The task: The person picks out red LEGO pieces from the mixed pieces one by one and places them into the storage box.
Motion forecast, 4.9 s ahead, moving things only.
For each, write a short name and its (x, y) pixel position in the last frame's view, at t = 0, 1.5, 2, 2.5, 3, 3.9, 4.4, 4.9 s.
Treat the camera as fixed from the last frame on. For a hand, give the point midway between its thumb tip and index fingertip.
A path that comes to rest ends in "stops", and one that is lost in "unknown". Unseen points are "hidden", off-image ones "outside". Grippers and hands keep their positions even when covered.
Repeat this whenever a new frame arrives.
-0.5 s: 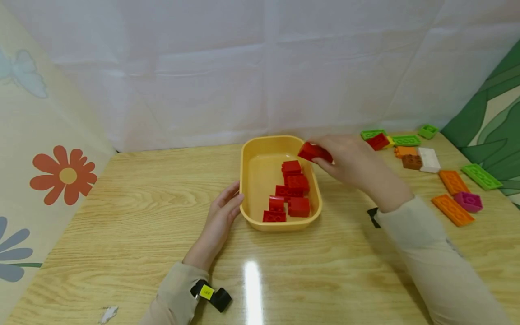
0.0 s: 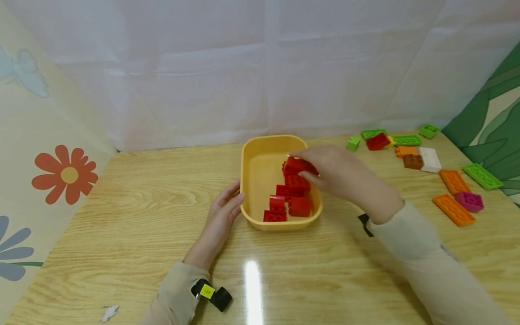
red rectangular LEGO brick: (299, 167) (291, 189) (291, 191) (291, 190) (293, 187) (298, 191) stops
right hand: (307, 166) (298, 191) (300, 193) (299, 193) (300, 189) (306, 178) (317, 166) (332, 155)

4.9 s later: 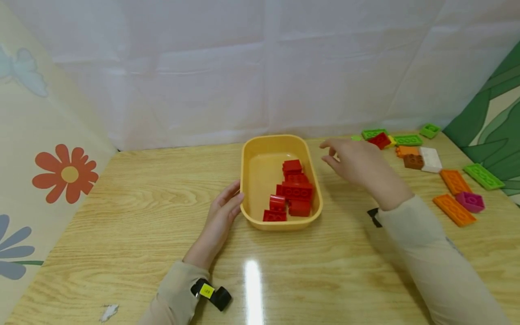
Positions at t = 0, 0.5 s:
right hand: (333, 154) (347, 146)

